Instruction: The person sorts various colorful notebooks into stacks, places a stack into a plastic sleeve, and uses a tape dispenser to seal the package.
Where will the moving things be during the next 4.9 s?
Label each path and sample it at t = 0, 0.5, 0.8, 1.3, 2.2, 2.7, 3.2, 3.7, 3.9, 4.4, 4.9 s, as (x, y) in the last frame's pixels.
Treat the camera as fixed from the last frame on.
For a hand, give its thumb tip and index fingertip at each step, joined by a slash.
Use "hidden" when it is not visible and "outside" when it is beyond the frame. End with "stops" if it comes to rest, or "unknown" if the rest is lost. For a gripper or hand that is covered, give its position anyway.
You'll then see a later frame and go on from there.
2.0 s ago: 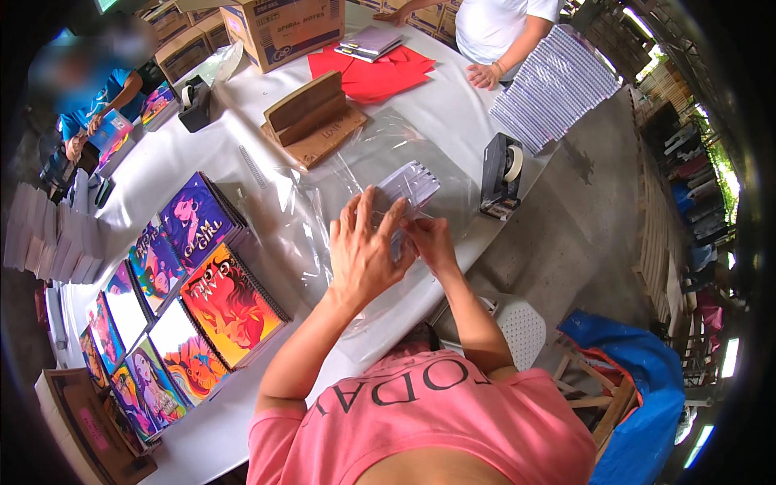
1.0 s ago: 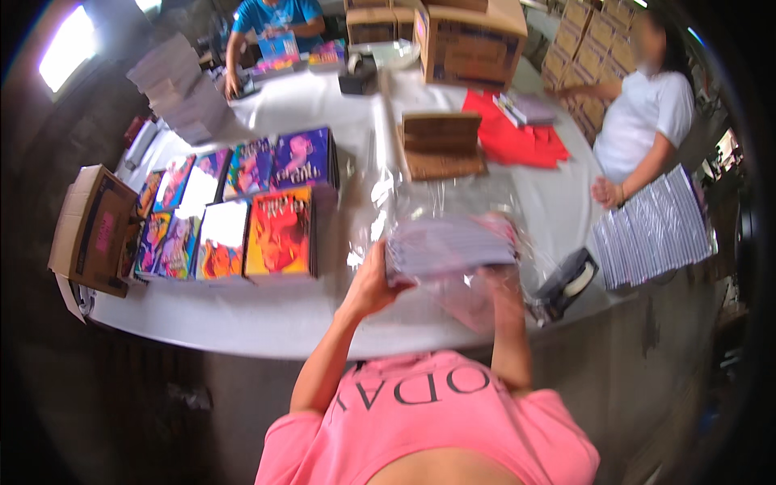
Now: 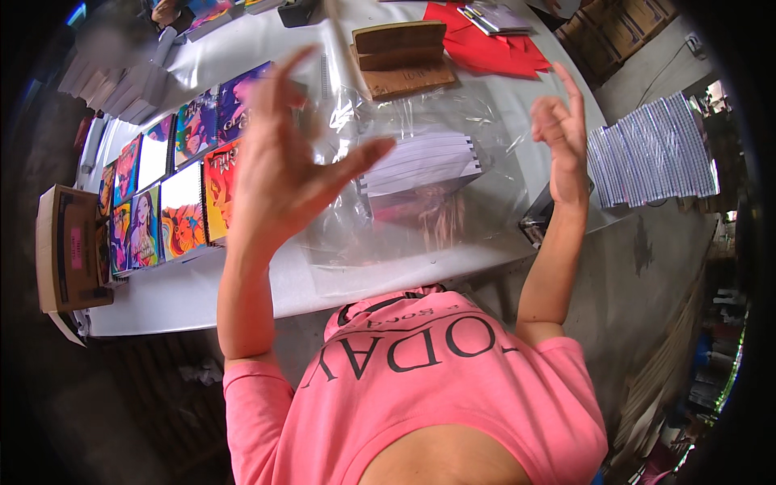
plastic-wrapped notebook bundle: (420, 173) (420, 173) (420, 173) (409, 167) (415, 156) (423, 161) (421, 162) (419, 166) (423, 167) (426, 161) (410, 156)
left hand: (365, 134)/(312, 56) (337, 140)/(328, 74) (319, 192)/(283, 148) (357, 228)/(356, 184) (356, 214)/(415, 161) (352, 211)/(427, 166) (349, 218)/(426, 168) (346, 209)/(427, 170) (349, 209)/(431, 171) (370, 215)/(418, 167) (403, 194)/(380, 163)
right hand: (541, 106)/(553, 69) (507, 105)/(520, 52) (473, 207)/(485, 139) (460, 213)/(448, 170) (517, 90)/(516, 74) (566, 221)/(553, 221) (512, 155)/(506, 152) (426, 140)/(398, 81) (411, 150)/(409, 63) (422, 176)/(418, 162) (428, 183)/(450, 132)

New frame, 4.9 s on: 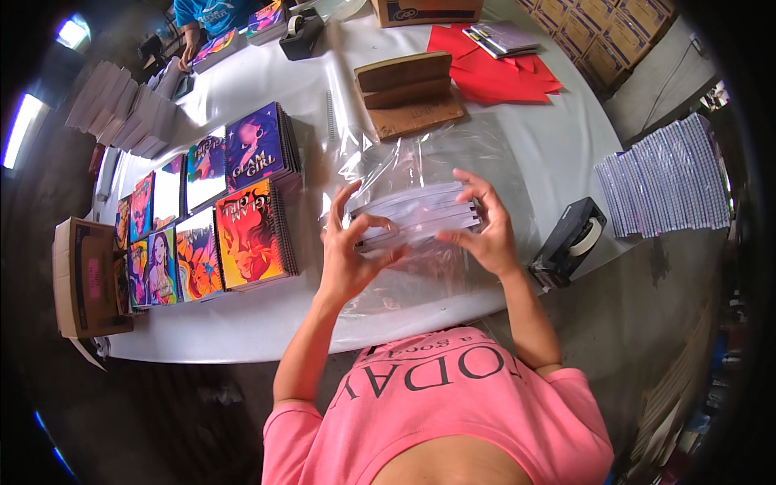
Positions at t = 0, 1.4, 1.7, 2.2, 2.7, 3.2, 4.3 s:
plastic-wrapped notebook bundle: (416, 218) (422, 220) (419, 220) (413, 225) (429, 215) (426, 216) (433, 215)
left hand: (409, 256)/(386, 224) (399, 200)/(362, 114) (407, 204)/(367, 119) (401, 233)/(424, 199) (406, 242)/(428, 234) (403, 239)/(430, 237) (418, 251)/(428, 206)
right hand: (435, 244)/(457, 186) (422, 171)/(408, 164) (437, 219)/(415, 143) (440, 233)/(434, 227) (573, 249)/(560, 256) (549, 293)/(546, 292) (430, 247)/(433, 268)

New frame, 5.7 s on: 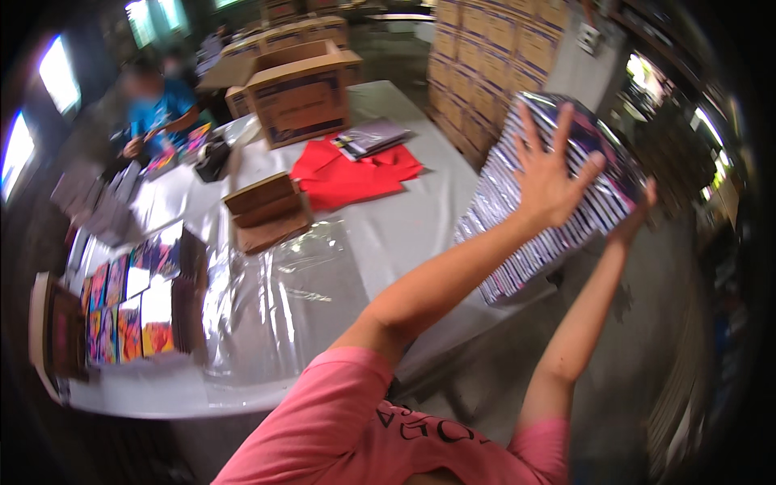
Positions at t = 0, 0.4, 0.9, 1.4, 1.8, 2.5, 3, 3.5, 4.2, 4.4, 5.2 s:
plastic-wrapped notebook bundle: (582, 158) (591, 154) (543, 174) stops
stack of assorted colorful spiral notebooks: hidden hidden hidden (132, 328) (123, 417) (123, 399) (95, 383) (89, 375) (108, 393) (110, 407) (98, 388)
left hand: (602, 168)/(562, 111) (568, 220)/(547, 137) outside/(229, 470) (138, 417)/(153, 403) (106, 424)/(112, 399) (116, 416)/(116, 401) (100, 390)/(105, 382) (88, 390)/(91, 375) (107, 413)/(111, 401) (108, 422)/(111, 410) (91, 397)/(95, 377)
right hand: (651, 179)/(633, 164) (658, 186)/(652, 174) (196, 285)/(207, 239) (148, 343)/(146, 335) (143, 355)/(132, 337) (105, 366)/(107, 346) (89, 369)/(83, 363) (94, 403)/(88, 395) (92, 403)/(89, 395) (86, 359)/(82, 349) (91, 306)/(87, 293)

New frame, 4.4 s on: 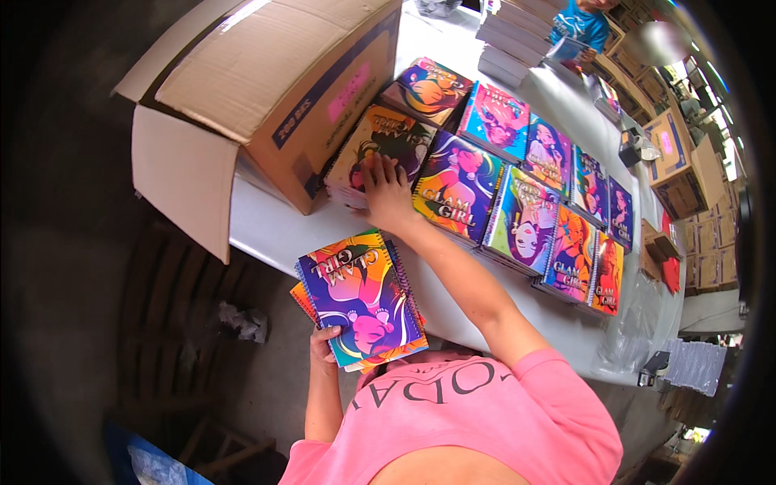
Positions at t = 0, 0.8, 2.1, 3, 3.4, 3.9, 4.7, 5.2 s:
stack of assorted colorful spiral notebooks: (360, 299) (390, 272) (433, 243) (501, 279) (529, 280) (538, 298) (607, 335) (664, 342)
left hand: (340, 328)/(345, 298) (342, 276)/(367, 234) (386, 221)/(414, 214) (468, 247)/(487, 240) (493, 275)/(505, 257) (510, 265)/(526, 258) (605, 310)/(609, 316) (668, 320)/(667, 306)
right hand: (364, 189)/(366, 167) (414, 110)/(421, 88) (505, 161)/(510, 136) (580, 205)/(577, 185) (607, 201)/(609, 189) (603, 211)/(621, 206) (676, 291)/(682, 280) (660, 354)/(670, 339)

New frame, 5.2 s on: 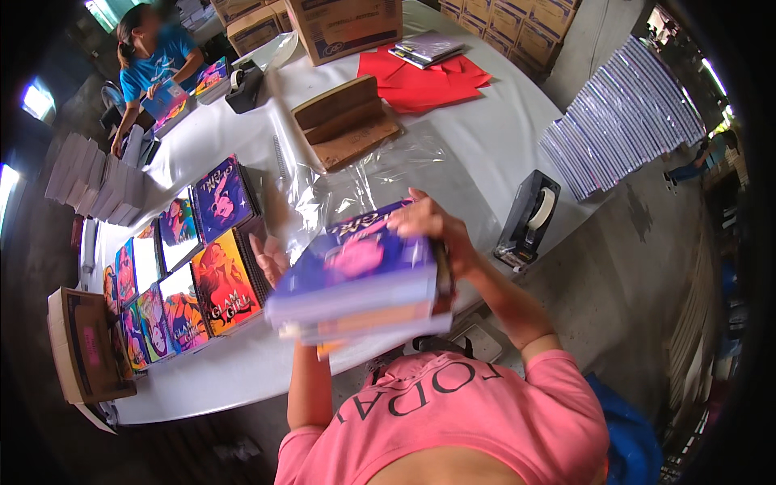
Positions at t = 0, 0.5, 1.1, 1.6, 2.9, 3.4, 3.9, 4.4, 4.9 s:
stack of assorted colorful spiral notebooks: (361, 273) (377, 238) (388, 260) (373, 221) (387, 228) (386, 229) (386, 229) (385, 230) (383, 224)
clear plastic wrapping sheet: (388, 188) (388, 188) (388, 188) (388, 188) (388, 188) (360, 249) (359, 248) (345, 245) (344, 238)
left hand: (252, 286)/(295, 227) (361, 281)/(316, 233) (378, 277)/(342, 255) (358, 226)/(328, 229) (315, 248)/(295, 238) (280, 260)/(278, 265) (277, 258)/(277, 263) (293, 247)/(262, 223) (290, 272)/(274, 221)
right hand: (409, 279)/(401, 237) (399, 266)/(410, 206) (397, 255)/(401, 223) (381, 223)/(387, 215) (392, 228)/(401, 228) (391, 228)/(400, 227) (392, 228)/(400, 228) (391, 228)/(401, 230) (389, 220)/(394, 220)

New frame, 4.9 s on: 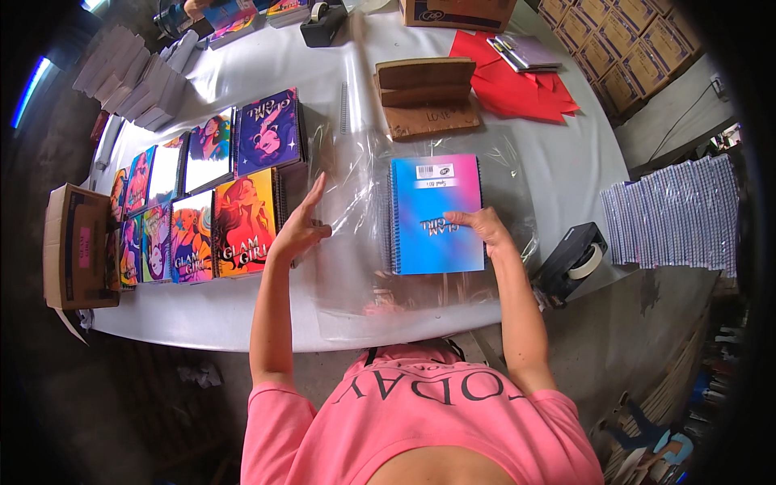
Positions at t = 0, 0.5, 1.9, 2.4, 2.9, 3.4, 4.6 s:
stack of assorted colorful spiral notebooks: (436, 215) (426, 204) (413, 199) (421, 204) stops
clear plastic wrapping sheet: (406, 224) (403, 224) (410, 228) (428, 236) (439, 228) (431, 231) (416, 225)
left hand: (324, 231)/(324, 172) (327, 236)/(319, 168) (442, 241)/(413, 167) (418, 233)/(417, 185) (420, 230)/(424, 177) (424, 232)/(443, 207) (421, 243)/(425, 228)
right hand: (446, 214)/(447, 214) (433, 205)/(437, 204) (420, 198)/(463, 178) (476, 249)/(497, 230) (500, 221)/(512, 220) (474, 201)/(480, 191) (455, 43)/(452, 32)

